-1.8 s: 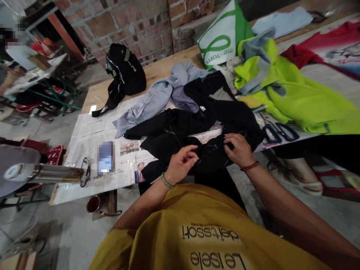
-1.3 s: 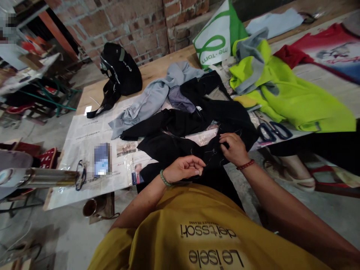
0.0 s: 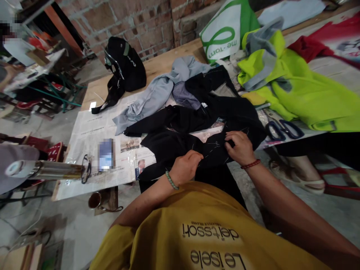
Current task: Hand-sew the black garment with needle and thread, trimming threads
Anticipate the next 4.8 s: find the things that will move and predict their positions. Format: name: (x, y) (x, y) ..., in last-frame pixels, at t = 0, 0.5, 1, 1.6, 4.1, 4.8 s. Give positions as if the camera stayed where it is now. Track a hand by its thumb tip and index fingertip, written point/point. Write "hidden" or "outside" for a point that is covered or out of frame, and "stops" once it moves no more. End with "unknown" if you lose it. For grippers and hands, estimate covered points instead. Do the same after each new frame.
black garment with white stripes: (204, 150) (204, 150) (204, 151) (203, 151) (203, 150) (196, 137)
needle with white thread: (213, 151) (211, 152) (210, 156) (201, 162) (205, 168) (191, 136)
left hand: (198, 159)/(204, 159) (199, 157)/(200, 152) (203, 164)/(201, 155) (188, 182)/(189, 168) unknown
right hand: (226, 142)/(224, 141) (226, 142)/(224, 141) (226, 142)/(224, 141) (226, 141)/(224, 141) (234, 133)/(236, 131) (231, 133)/(232, 132)

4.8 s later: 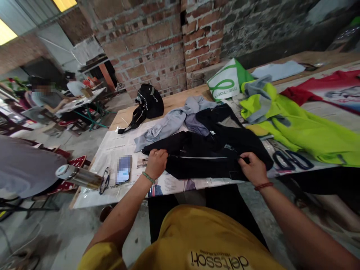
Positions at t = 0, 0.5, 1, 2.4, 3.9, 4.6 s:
black garment with white stripes: (207, 159) (203, 162) (209, 161) (196, 155) (199, 160) (198, 160)
left hand: (166, 159)/(167, 159) (150, 167)/(154, 161) (186, 164)/(184, 161) (158, 141)/(157, 141) (147, 161)/(147, 159) (147, 163)/(149, 161)
right hand: (239, 158)/(240, 158) (237, 159)/(238, 158) (237, 161)/(238, 158) (205, 136)/(211, 137) (229, 168)/(228, 164) (230, 169)/(229, 171)

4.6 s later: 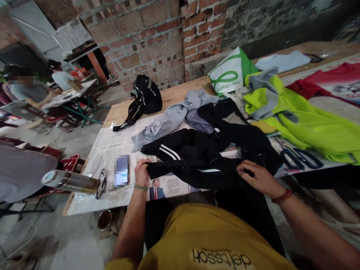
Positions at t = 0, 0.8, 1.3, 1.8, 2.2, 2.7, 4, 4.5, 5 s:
black garment with white stripes: (204, 161) (194, 161) (210, 166) (207, 158) (202, 160) (201, 164) (211, 163) stops
left hand: (147, 165)/(149, 163) (158, 161)/(156, 154) (198, 168)/(202, 166) (157, 153)/(163, 147) (157, 161)/(157, 158) (154, 167)/(154, 162) (156, 167)/(155, 163) (156, 167)/(156, 167) (151, 168)/(144, 160)
right hand: (239, 171)/(238, 173) (209, 150)/(204, 147) (220, 165)/(211, 163) (218, 160)/(210, 157) (217, 149)/(215, 148) (229, 158)/(227, 153) (281, 156)/(278, 157) (267, 156)/(265, 158) (277, 156)/(273, 153)

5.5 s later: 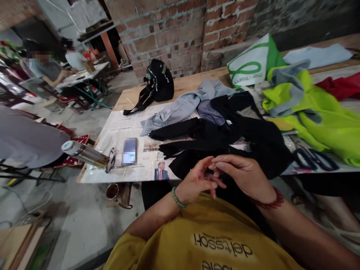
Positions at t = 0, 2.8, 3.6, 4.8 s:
needle with white thread: (213, 167) (230, 163) (189, 172) (187, 179)
left hand: (220, 184)/(216, 158) (179, 174)/(180, 176) (181, 177)/(182, 178) (185, 180)/(186, 182)
right hand: (217, 164)/(211, 162) (281, 143)/(287, 140) (191, 175)/(188, 175) (191, 183)/(186, 185)

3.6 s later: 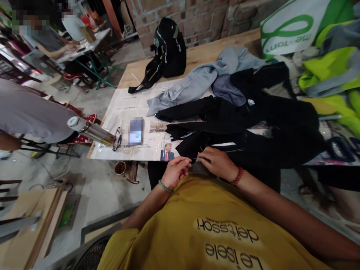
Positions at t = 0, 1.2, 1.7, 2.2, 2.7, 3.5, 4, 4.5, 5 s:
needle with white thread: (198, 155) (196, 162) (199, 163) (201, 160) (201, 160) (201, 161) (195, 164) stops
left hand: (190, 160)/(190, 161) (193, 163)/(194, 165) (197, 164)/(199, 169) (189, 159)/(199, 168) (190, 161)/(198, 170) (194, 165)/(196, 171) (194, 165)/(196, 172) (194, 169)/(195, 177) (190, 162)/(196, 176)
right hand: (200, 158)/(196, 158) (201, 166)/(195, 167) (200, 164)/(198, 168) (202, 162)/(201, 166) (203, 163)/(201, 167) (203, 163)/(201, 166) (199, 167)/(194, 168) (198, 169)/(194, 171) (199, 169)/(200, 175)

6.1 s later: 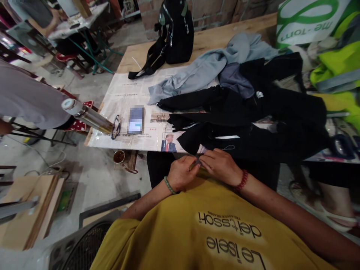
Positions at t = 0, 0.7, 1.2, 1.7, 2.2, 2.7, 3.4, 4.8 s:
needle with white thread: (199, 158) (208, 152) (225, 147) (242, 143) (244, 145) (238, 147) (253, 142) (262, 126)
left hand: (198, 165)/(199, 160) (190, 158)/(190, 161) (183, 158)/(183, 161) (175, 157)/(176, 160) (181, 161)/(183, 160) (192, 139)/(193, 142) (245, 175)/(243, 182) (234, 122)/(242, 121)
right hand: (202, 159)/(204, 165) (230, 148)/(226, 136) (279, 130)/(282, 132) (314, 124)/(322, 128) (324, 120)/(332, 119) (273, 122)/(267, 122) (271, 124)/(265, 124) (269, 124)/(264, 124)

